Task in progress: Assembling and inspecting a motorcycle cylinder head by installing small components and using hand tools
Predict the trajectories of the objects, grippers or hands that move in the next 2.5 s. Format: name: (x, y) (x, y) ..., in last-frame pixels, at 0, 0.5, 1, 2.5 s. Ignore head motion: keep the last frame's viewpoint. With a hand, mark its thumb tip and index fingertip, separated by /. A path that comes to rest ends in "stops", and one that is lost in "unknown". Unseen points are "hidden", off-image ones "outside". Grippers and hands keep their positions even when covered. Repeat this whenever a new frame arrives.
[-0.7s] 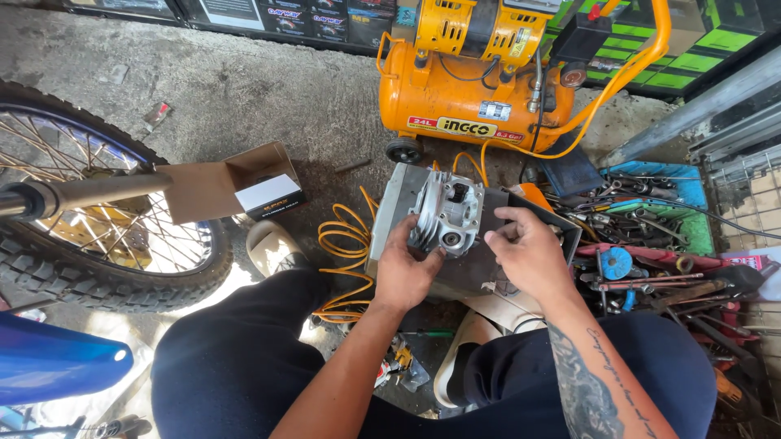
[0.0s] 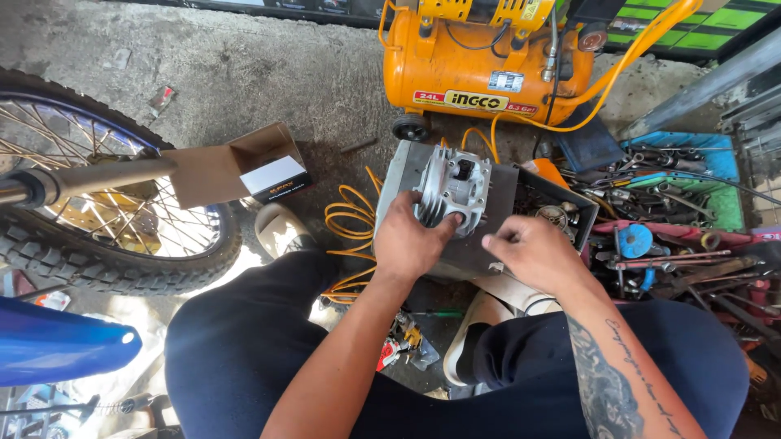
silver motorcycle cylinder head: (451, 191) (451, 186) (451, 189) (430, 187)
left hand: (454, 220)/(418, 201) (452, 218)/(416, 201) (454, 216)/(410, 202) (430, 217)/(388, 204)
right hand: (490, 245)/(495, 249) (458, 295)/(472, 300) (514, 284)/(513, 280) (503, 384)/(496, 377)

